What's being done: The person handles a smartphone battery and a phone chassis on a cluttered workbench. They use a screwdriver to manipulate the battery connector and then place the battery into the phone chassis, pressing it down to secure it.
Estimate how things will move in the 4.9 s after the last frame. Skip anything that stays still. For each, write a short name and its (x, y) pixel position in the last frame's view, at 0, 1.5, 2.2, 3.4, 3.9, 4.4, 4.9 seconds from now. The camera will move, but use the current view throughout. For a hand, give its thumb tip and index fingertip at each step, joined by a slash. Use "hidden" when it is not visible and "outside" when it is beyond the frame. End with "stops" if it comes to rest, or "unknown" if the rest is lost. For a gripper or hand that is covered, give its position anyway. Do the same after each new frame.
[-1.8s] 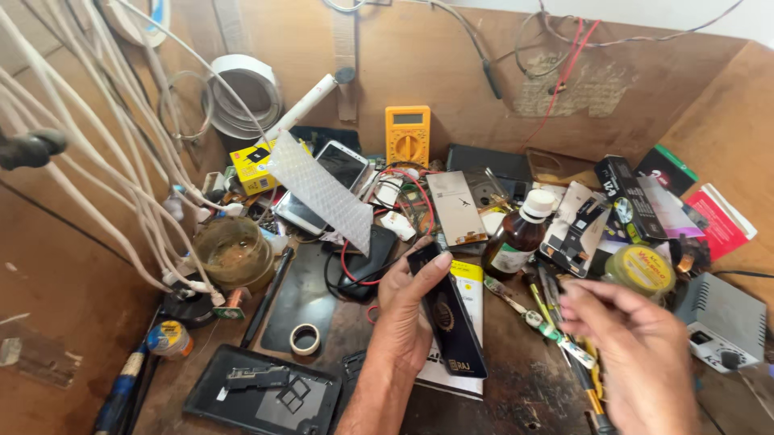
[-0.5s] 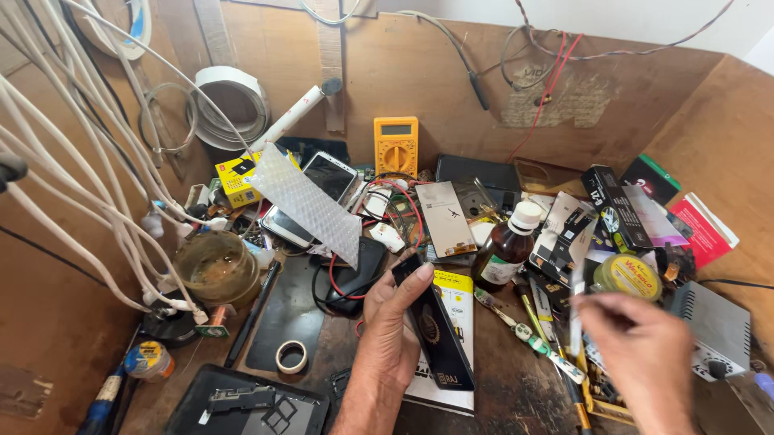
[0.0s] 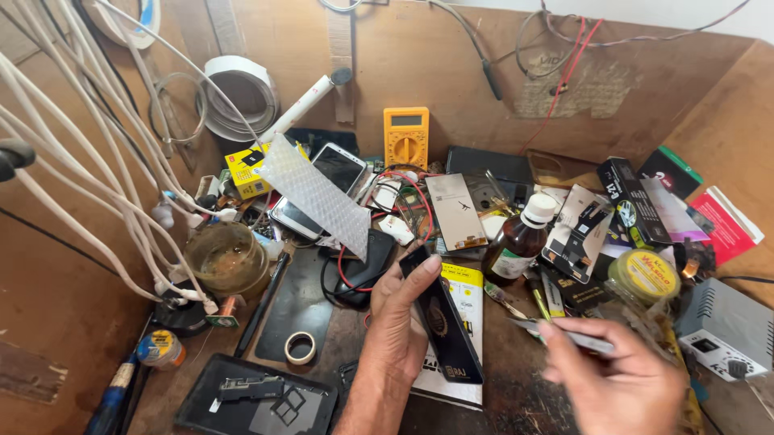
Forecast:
smartphone with dark blue AL Combo screen film: (441, 317) (448, 336) (452, 345) stops
yellow-green precision screwdriver: (541, 304) (578, 319) (547, 348) (541, 348) stops
silver metal tweezers: (566, 337) (505, 380) hidden hidden hidden hidden hidden
left hand: (433, 264)/(438, 245) (444, 282)/(445, 265) (447, 290)/(451, 268) (448, 288)/(453, 266) (447, 288)/(451, 271) stops
right hand: (552, 337)/(558, 322) (564, 327)/(554, 298) (500, 332)/(497, 314) (490, 326)/(488, 313) (490, 326)/(488, 316) stops

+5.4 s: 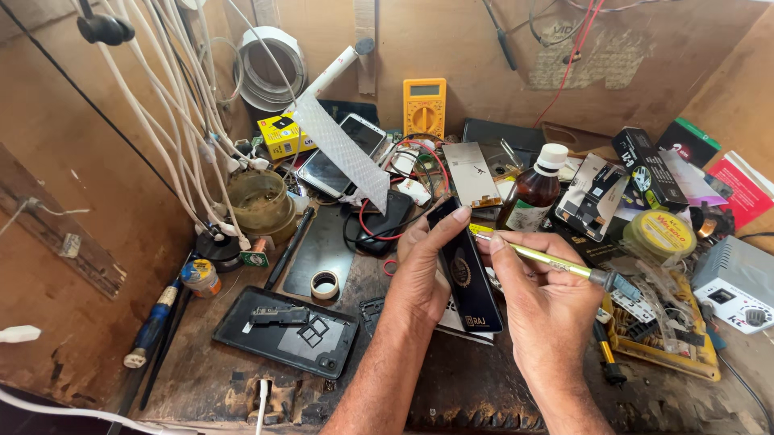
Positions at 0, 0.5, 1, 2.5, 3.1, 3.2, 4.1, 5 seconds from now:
yellow-green precision screwdriver: (548, 260) (548, 260) (549, 259) (547, 262) (548, 259) (547, 258) (530, 274) (541, 272)
left hand: (461, 213)/(463, 208) (461, 213)/(464, 204) (462, 212)/(467, 205) (460, 210)/(467, 205) (461, 208)/(464, 206) (460, 210)/(463, 205) (464, 211)/(464, 206) (454, 255)/(453, 257)
right hand: (499, 244)/(495, 238) (499, 244)/(496, 238) (498, 242)/(497, 236) (499, 243)/(497, 238) (499, 243)/(498, 235) (499, 244)/(497, 235) (488, 281)/(490, 286) (509, 273)/(513, 286)

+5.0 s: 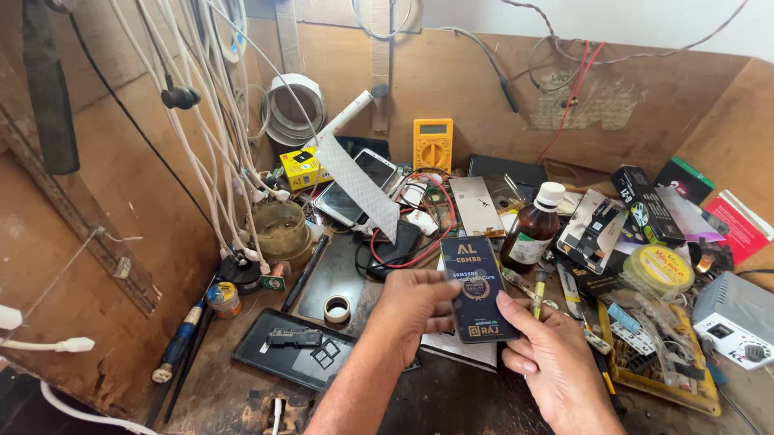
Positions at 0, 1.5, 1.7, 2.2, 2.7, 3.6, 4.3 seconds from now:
smartphone with dark blue AL Combo screen film: (475, 289) (459, 301) (457, 294) (455, 286) (463, 285) stops
yellow-green precision screwdriver: (538, 300) (516, 310) (508, 294) (515, 301) (516, 294) (521, 289) (523, 293)
left hand: (458, 282)/(458, 283) (424, 296)/(423, 282) (432, 291)/(424, 289) (445, 306)/(410, 241) (471, 335)/(422, 243) (450, 320)/(447, 268) (486, 329)/(484, 300)
right hand: (508, 300)/(512, 312) (503, 312)/(508, 313) (494, 298)/(494, 294) (506, 297)/(515, 285) (516, 299)/(521, 280) stops

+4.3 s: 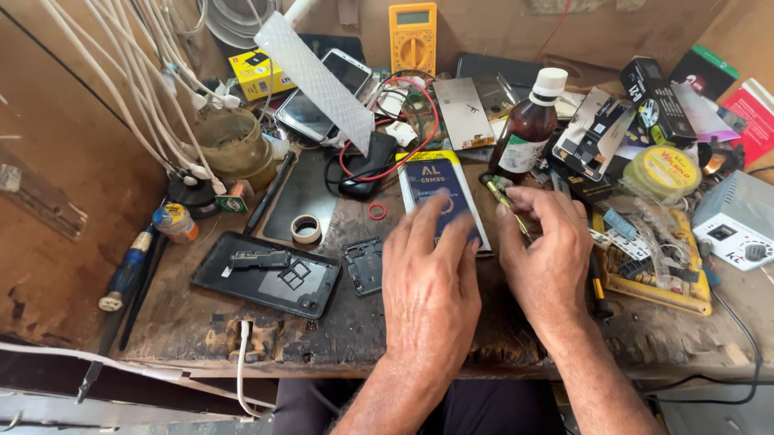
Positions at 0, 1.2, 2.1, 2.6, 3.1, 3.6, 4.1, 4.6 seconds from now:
yellow-green precision screwdriver: (510, 209) hidden (503, 194) stops
left hand: (468, 249)/(465, 217) (434, 246)/(397, 190) (450, 238)/(408, 185) (470, 255)/(404, 184) (471, 263)/(405, 183) (453, 262)/(403, 184) (451, 264)/(404, 185) (455, 269)/(408, 188)
right hand: (505, 210)/(512, 194) (494, 215)/(494, 194) (491, 221)/(490, 190) (490, 221)/(488, 184) (500, 223)/(495, 190) (494, 228)/(489, 198) (495, 229)/(491, 200) (500, 227)/(498, 191)

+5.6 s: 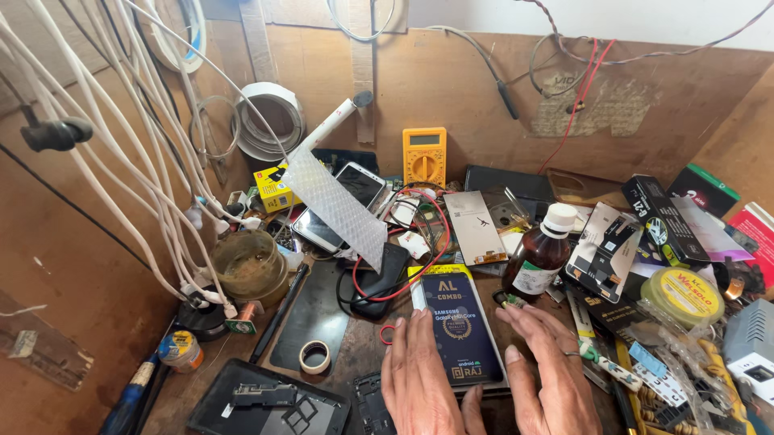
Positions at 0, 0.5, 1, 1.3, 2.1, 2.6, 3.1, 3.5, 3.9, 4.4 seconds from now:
left hand: (471, 395)/(419, 312) (466, 394)/(416, 319) (469, 395)/(416, 310) (462, 394)/(419, 308) (483, 393)/(422, 313) (480, 393)/(419, 317) (477, 397)/(418, 316) (479, 395)/(419, 316) (479, 390)/(427, 320) (453, 375)/(417, 323)
right hand: (515, 350)/(512, 311) (515, 352)/(508, 321) (513, 355)/(507, 326) (512, 355)/(509, 330) (516, 357)/(514, 331) (514, 360)/(510, 332) (515, 360)/(512, 335) (514, 361)/(512, 335) (512, 356)/(510, 330) (510, 354)/(510, 329)

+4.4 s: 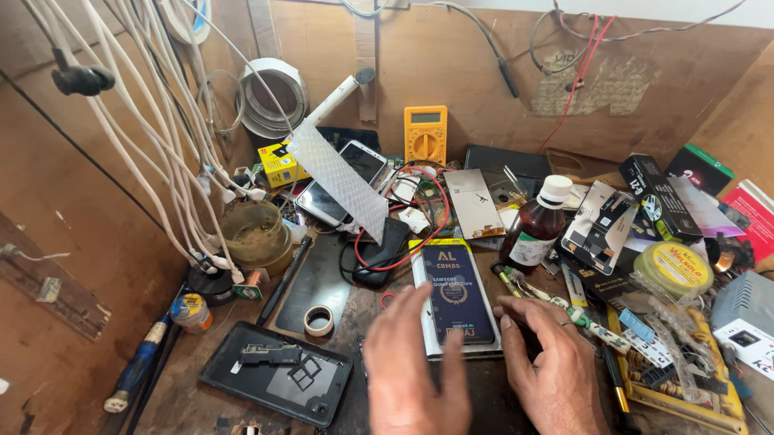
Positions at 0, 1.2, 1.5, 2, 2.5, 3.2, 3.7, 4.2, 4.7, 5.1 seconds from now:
small black phone speaker module: (271, 354) (265, 354) (264, 352) (337, 337) (385, 334) (367, 340) stops
left hand: (452, 335)/(418, 285) (271, 364)/(256, 342) (263, 366)/(258, 347) (333, 345)/(336, 320) (372, 329)/(381, 307) (456, 369)/(437, 313) (464, 382)/(435, 314) (466, 385)/(435, 316) (465, 390)/(430, 308) (464, 386)/(428, 310)
right hand: (508, 320)/(508, 297) (508, 320)/(510, 302) (507, 320)/(508, 301) (506, 320)/(508, 302) (505, 319)/(508, 300) (505, 319)/(506, 296) (504, 321)/(503, 301) (504, 323)/(503, 301) (503, 324)/(502, 305) (486, 344)/(477, 311)

